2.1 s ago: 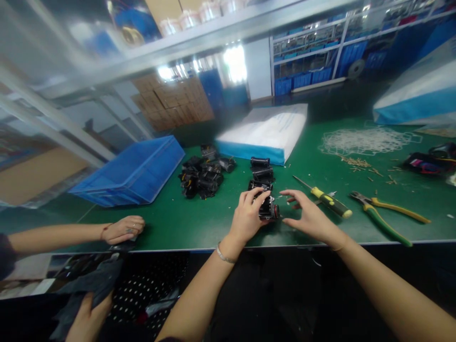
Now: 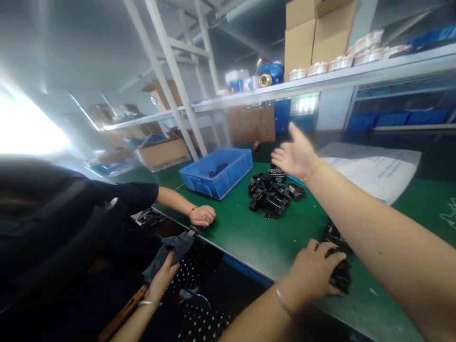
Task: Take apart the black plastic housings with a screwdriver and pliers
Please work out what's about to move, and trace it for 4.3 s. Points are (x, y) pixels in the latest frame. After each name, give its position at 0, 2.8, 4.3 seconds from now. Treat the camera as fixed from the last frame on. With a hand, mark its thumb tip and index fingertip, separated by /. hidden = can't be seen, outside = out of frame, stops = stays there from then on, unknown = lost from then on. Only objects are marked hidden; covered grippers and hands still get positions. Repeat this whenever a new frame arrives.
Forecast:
black plastic housing: (339, 273) (331, 223) (331, 223)
left hand: (347, 297)/(345, 255) (389, 279)/(375, 275) (393, 268)/(377, 281)

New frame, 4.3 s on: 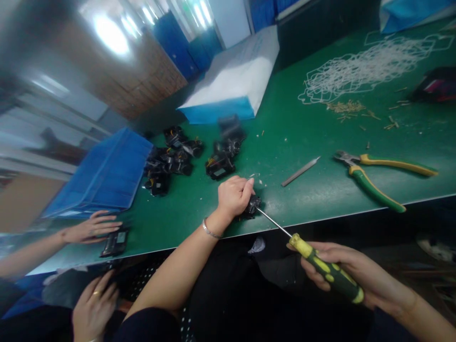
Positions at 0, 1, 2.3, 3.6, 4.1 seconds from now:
yellow and black screwdriver: (311, 255) (302, 249) (304, 224) (339, 211) (322, 234)
black plastic housing: (250, 206) (250, 203) (248, 203) (242, 202) (245, 214)
left hand: (253, 182)/(253, 195) (251, 179)/(252, 196) (251, 178)/(249, 191) (247, 192)/(248, 184) (238, 191)/(239, 188)
right hand: (315, 254)/(296, 248) (300, 251)/(291, 253) (328, 243)/(296, 228) (363, 226)/(349, 204) (336, 258)/(322, 232)

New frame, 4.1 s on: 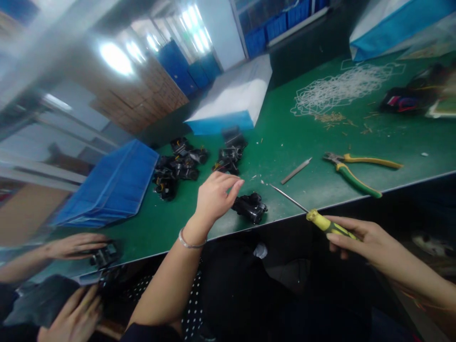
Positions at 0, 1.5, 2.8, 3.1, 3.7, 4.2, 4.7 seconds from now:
yellow and black screwdriver: (317, 219) (307, 237) (297, 221) (299, 224) (302, 225) (301, 216) (306, 205)
left hand: (245, 187)/(244, 185) (256, 189)/(261, 192) (252, 186)/(256, 189) (250, 185)/(254, 188) (251, 185)/(255, 188) (249, 185)/(254, 188) (248, 183)/(251, 188)
right hand: (329, 236)/(317, 220) (316, 243)/(302, 240) (325, 239)/(295, 221) (319, 239)/(302, 217) (322, 234)/(301, 216) (316, 225)/(311, 212) (322, 214)/(305, 201)

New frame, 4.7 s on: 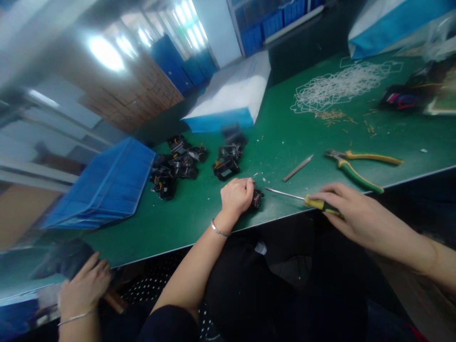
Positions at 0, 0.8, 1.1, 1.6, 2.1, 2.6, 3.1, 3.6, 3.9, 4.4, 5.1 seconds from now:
yellow and black screwdriver: (311, 201) (281, 133) stops
black plastic housing: (255, 199) (240, 186) (238, 184) (240, 183) (240, 183) (237, 181) (229, 177) (226, 171) (224, 173) (224, 173) (221, 175)
round black end cap: hidden (252, 184) (250, 184) (253, 186) (252, 185) (249, 181) (265, 183) (253, 193) (251, 193) (248, 194) hidden
left hand: (251, 180)/(253, 186) (243, 195)/(241, 182) (239, 193)/(238, 181) (239, 192)/(240, 181) (237, 192)/(239, 181) (236, 190)/(235, 179) (237, 180)/(228, 173) (218, 173)/(226, 167) (215, 174)/(223, 168) stops
right hand: (326, 210)/(309, 198) (255, 179)/(259, 204) (251, 197)/(254, 182) (252, 188)/(256, 184) (251, 181)/(255, 190) (248, 190)/(255, 176) (256, 171)/(259, 178) (244, 175)/(239, 187) (237, 186)/(240, 176) (236, 184)/(238, 186) (236, 185)/(237, 187)

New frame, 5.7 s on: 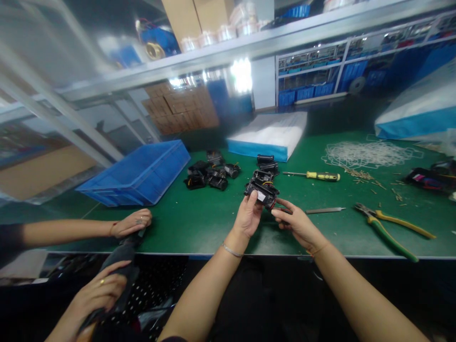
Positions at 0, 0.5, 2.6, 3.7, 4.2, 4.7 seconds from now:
black plastic housing: (262, 194) (262, 194) (262, 207) (246, 185) stops
black plastic housing: (218, 182) (218, 182) (218, 182) (218, 182) (217, 180) (216, 208)
left hand: (256, 192)/(260, 188) (257, 192)/(260, 189) (266, 214)/(265, 202) (251, 174)/(244, 158) (219, 188)/(217, 176) (219, 217)/(219, 210)
right hand: (273, 210)/(272, 201) (276, 205)/(271, 205) (334, 235)/(331, 225) (332, 237)/(327, 228) (327, 201)/(322, 196) (310, 171)/(313, 175)

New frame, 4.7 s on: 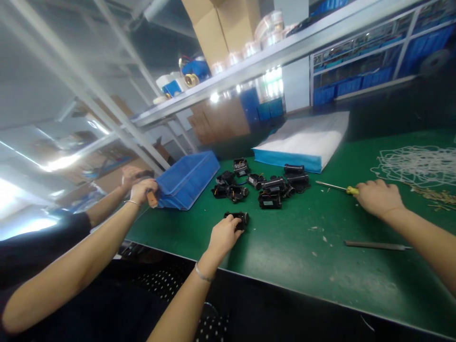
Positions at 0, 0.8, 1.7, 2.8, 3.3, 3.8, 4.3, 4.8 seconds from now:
yellow and black screwdriver: (353, 191) outside outside outside (369, 341) (368, 333) (377, 334) (380, 339)
black plastic housing: (239, 221) (318, 247) (313, 248) (312, 248) (312, 247) (307, 249) stops
left hand: (241, 231)/(242, 223) (331, 224)/(330, 225) (321, 230)/(315, 234) (315, 228)/(310, 235) (312, 230)/(310, 237) (307, 229)/(304, 237) (303, 230)/(300, 239) (302, 229)/(299, 238)
right hand: (353, 188)/(358, 192) outside/(392, 340) outside/(369, 328) outside/(369, 340) outside/(361, 327) outside/(368, 319) outside/(379, 322) outside/(378, 338)

